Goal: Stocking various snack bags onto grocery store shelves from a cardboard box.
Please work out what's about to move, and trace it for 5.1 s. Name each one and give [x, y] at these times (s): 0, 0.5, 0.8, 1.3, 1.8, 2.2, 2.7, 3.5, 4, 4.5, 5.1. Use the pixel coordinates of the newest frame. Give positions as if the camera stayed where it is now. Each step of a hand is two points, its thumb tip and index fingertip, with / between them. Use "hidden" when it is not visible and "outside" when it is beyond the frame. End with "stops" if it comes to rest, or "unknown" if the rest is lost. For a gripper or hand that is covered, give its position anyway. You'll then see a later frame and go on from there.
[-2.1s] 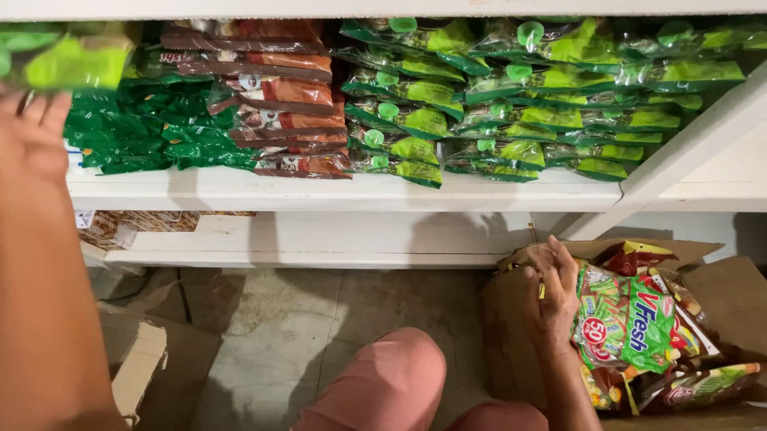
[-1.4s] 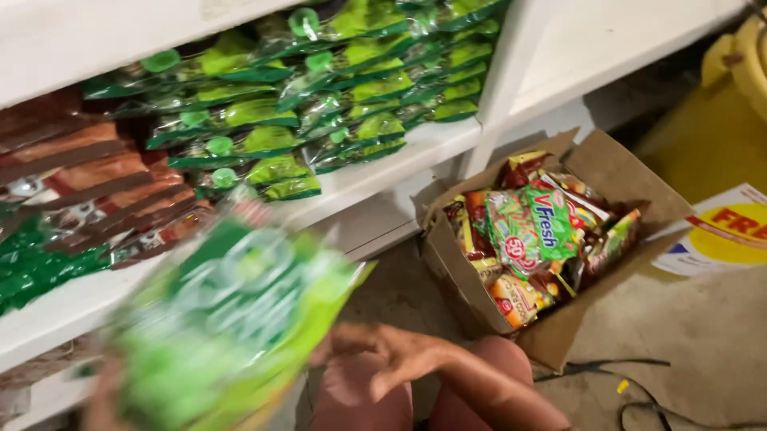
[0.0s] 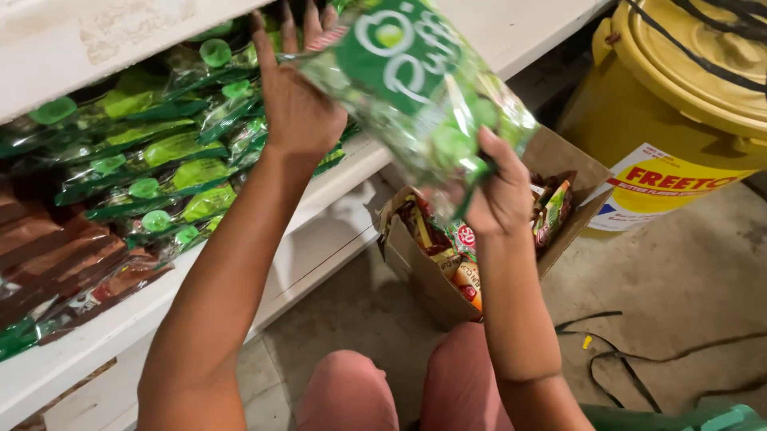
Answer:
green O-Puff marshmallow bag: [419, 98] [383, 7] outside outside outside hidden hidden hidden hidden hidden hidden
left hand: [353, 67]/[328, 5] [342, 86]/[330, 23] [340, 88]/[331, 36] [348, 76]/outside [344, 97]/[329, 8] [278, 133]/[231, 41] [283, 220]/[272, 178] outside outside unknown
right hand: [487, 134]/[459, 117] outside outside [369, 34]/outside [413, 11]/outside [389, 31]/outside [361, 146]/[355, 98] [389, 249]/[376, 238] [391, 255]/[382, 246] [399, 255]/[390, 246] [429, 317]/[438, 297]

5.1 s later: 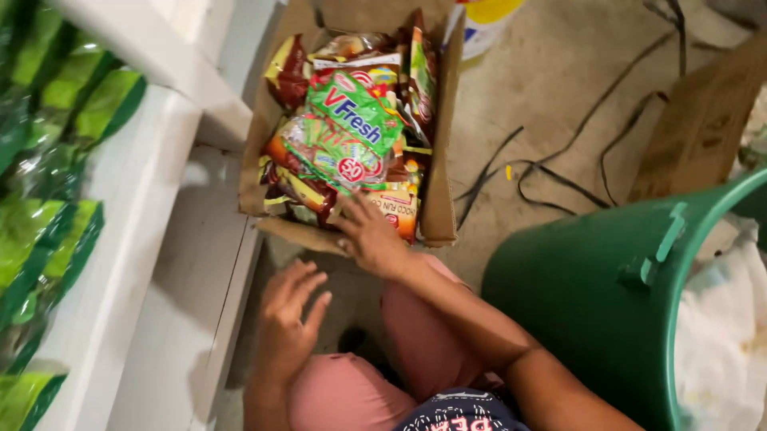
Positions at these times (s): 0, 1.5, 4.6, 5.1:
left hand: [325, 297]/[321, 278] [311, 244]/[310, 230] outside outside
right hand: [342, 246]/[336, 222] [403, 193]/[435, 153] unknown

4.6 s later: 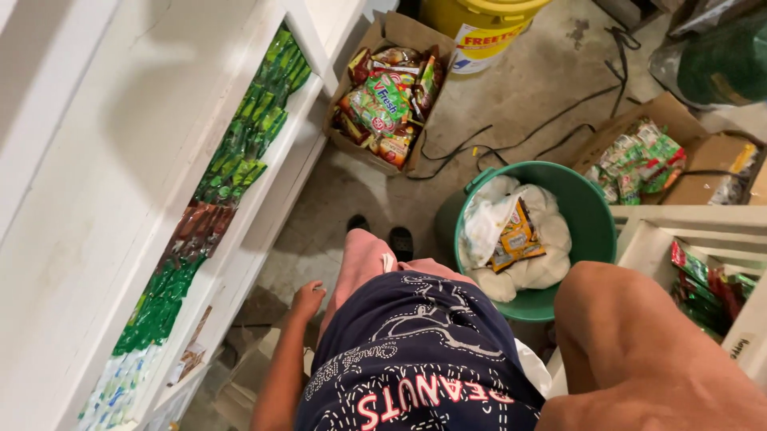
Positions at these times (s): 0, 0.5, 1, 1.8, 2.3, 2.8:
left hand: [325, 287]/[321, 279] [325, 298]/[321, 291] [327, 303]/[322, 297] [330, 286]/[326, 278] [349, 276]/[345, 266] [261, 194]/[234, 171]

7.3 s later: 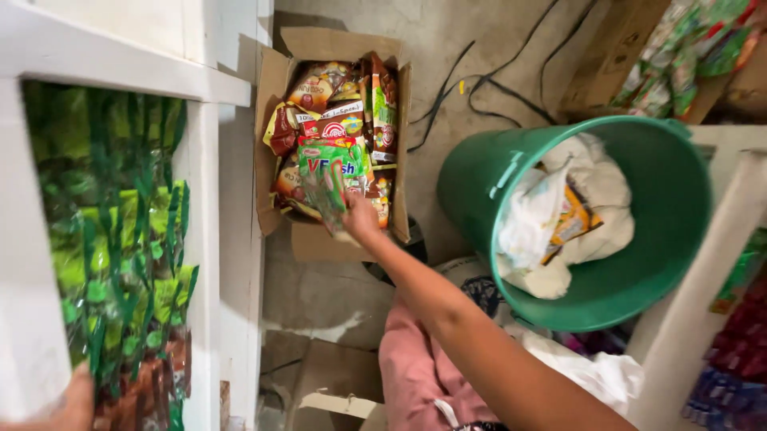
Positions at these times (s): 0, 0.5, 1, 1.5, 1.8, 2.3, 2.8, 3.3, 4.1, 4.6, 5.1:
green VFresh candy bag: [333, 177] [361, 344] [330, 326] [220, 367] [60, 301] outside outside outside hidden hidden hidden
open cardboard box of snack bags: [333, 141] [333, 141] [333, 141] [333, 141] [333, 141] [333, 141] [333, 141] [333, 141] [333, 141] [333, 141] [365, 134]
right hand: [338, 211]/[342, 200] [393, 331]/[378, 312] [396, 313]/[375, 272] [303, 299]/[291, 278] [158, 196]/[159, 190] [51, 229]/outside [33, 246]/outside [183, 271]/[146, 237] [408, 293]/[408, 287] [410, 259]/[413, 250] [401, 194]/[421, 180]

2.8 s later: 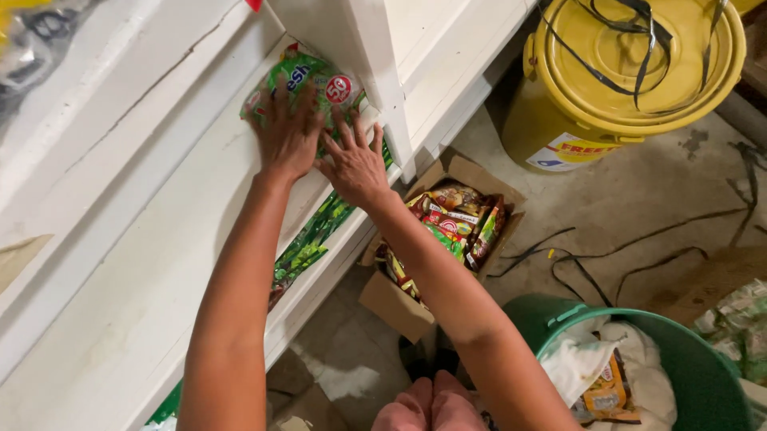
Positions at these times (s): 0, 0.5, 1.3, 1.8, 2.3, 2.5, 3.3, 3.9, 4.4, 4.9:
green VFresh candy bag: [302, 96] [287, 90] hidden hidden hidden hidden hidden hidden hidden hidden
green VFresh candy bag: [441, 243] [441, 243] [441, 243] [441, 243] [441, 243] [441, 243] [441, 243] [441, 243] [393, 282] [394, 310]
open cardboard box of snack bags: [441, 245] [441, 245] [441, 245] [441, 245] [472, 227] [467, 231] [433, 254] [436, 249] [400, 296] [400, 296]
left hand: [321, 116]/[303, 84] [324, 109]/[302, 70] [383, 322]/[374, 301] [377, 315]/[373, 306] [372, 248]/[354, 244] [374, 248]/[364, 239] [336, 292]/[329, 290] [346, 288]/[334, 285] [379, 298]/[357, 285] [381, 326]/[381, 319]
right hand: [318, 164]/[322, 127] [355, 223]/[360, 194] [425, 362]/[426, 359] [439, 340]/[443, 335] [460, 287]/[479, 289] [462, 285]/[468, 288] [422, 332]/[424, 334] [418, 320]/[426, 318] [430, 324]/[446, 314] [409, 332]/[402, 332]

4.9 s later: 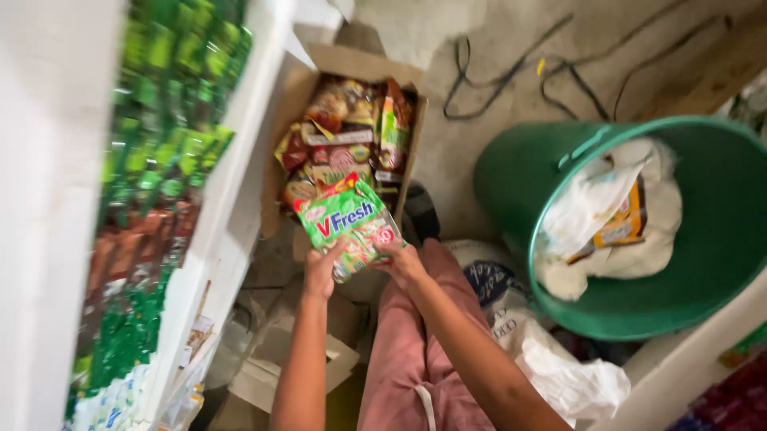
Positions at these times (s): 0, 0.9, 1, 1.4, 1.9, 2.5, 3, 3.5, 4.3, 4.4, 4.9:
green VFresh candy bag: [349, 225] [322, 197] [324, 205] [204, 141] outside outside hidden hidden hidden hidden hidden
left hand: [344, 244]/[342, 236] [276, 270]/[278, 232] [278, 275]/[257, 233] [111, 256]/[114, 208] outside outside unknown
right hand: [381, 239]/[375, 241] [422, 203]/[400, 209] [424, 204]/[401, 213] [284, 217]/[282, 192] outside outside [40, 7]/outside [391, 312]/[379, 304] [408, 318]/[413, 312] [403, 323]/[408, 315] [417, 299]/[412, 291]

